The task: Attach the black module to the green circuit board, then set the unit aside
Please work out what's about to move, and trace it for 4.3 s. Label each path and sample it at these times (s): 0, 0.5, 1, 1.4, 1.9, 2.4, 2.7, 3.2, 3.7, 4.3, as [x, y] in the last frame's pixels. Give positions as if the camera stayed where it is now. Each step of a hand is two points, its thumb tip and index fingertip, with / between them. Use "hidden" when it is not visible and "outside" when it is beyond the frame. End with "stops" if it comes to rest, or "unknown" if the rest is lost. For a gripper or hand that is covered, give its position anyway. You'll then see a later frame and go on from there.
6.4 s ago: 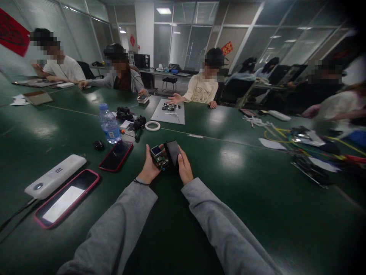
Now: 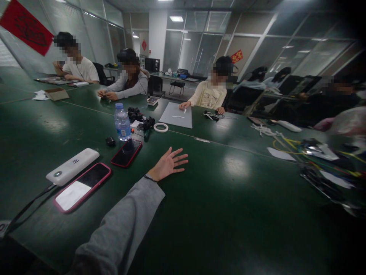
black plastic module casing: hidden hidden [288, 186] [176, 163] [184, 158] [182, 158] [181, 161] [180, 160] [183, 161] [184, 160]
left hand: [171, 149]/[182, 149] [171, 149]/[183, 150] [174, 150]/[179, 147] [171, 149]/[172, 145] [170, 149]/[172, 150] [172, 149]/[173, 153] [173, 152]/[174, 150] [172, 154]/[173, 154] [174, 156]/[177, 148] [173, 156]/[175, 150]

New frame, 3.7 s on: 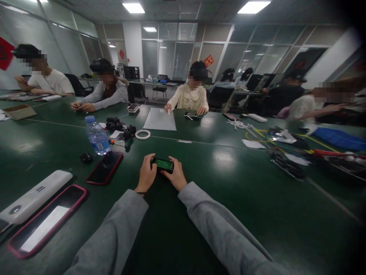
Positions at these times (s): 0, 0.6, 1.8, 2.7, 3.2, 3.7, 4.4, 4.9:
green circuit board with small screen: [164, 164] [162, 161] hidden [151, 158] [152, 161] [155, 162] [153, 162] [152, 162]
black plastic module casing: [164, 167] [165, 165] [157, 161] [164, 156] [163, 159] [169, 159] [237, 164] [263, 177]
left hand: [154, 163]/[155, 154] [153, 163]/[155, 156] [152, 156]/[157, 156] [146, 155]/[156, 154] stops
right hand: [162, 171]/[169, 157] [161, 171]/[171, 155] [158, 172]/[170, 153] [167, 164]/[171, 152] [171, 161]/[169, 151] [164, 165]/[174, 154] [231, 168]/[246, 164] unknown

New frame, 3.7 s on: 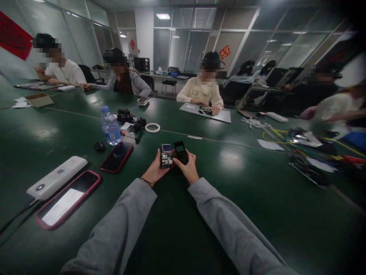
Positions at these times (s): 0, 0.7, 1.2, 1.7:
black plastic module casing: [181, 154] [253, 164] [284, 181] [337, 209]
right hand: [175, 160]/[185, 150] [246, 168]/[263, 165] unknown

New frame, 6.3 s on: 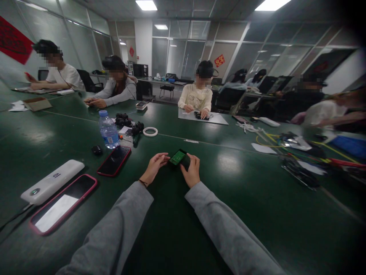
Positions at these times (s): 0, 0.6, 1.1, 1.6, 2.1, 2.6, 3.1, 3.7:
green circuit board with small screen: [177, 157] [177, 159] [175, 161] [177, 161] [173, 162] [169, 163] [165, 164] [166, 161]
black plastic module casing: [180, 160] [177, 162] [175, 164] [178, 163] [179, 163] [170, 159] [173, 160] [176, 160]
left hand: [164, 156]/[167, 154] [165, 157]/[166, 153] [164, 158]/[169, 156] [166, 160]/[169, 157] [174, 159]/[176, 158] [163, 154]/[169, 157] [165, 155]/[171, 157] [160, 154]/[168, 155]
right hand: [182, 163]/[188, 154] [180, 169]/[181, 157] [175, 171]/[181, 161] [177, 168]/[182, 158] [182, 158]/[184, 151] [171, 166]/[175, 154] [173, 164]/[178, 155] [183, 160]/[182, 151]

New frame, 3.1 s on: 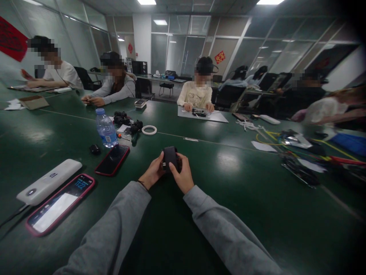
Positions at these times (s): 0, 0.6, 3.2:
black plastic module casing: [171, 159] [175, 159] [323, 203]
left hand: [164, 154]/[170, 156] [159, 152]/[167, 154] [156, 152]/[165, 152]
right hand: [172, 163]/[177, 154] [182, 158]/[181, 149] [258, 179]/[277, 172]

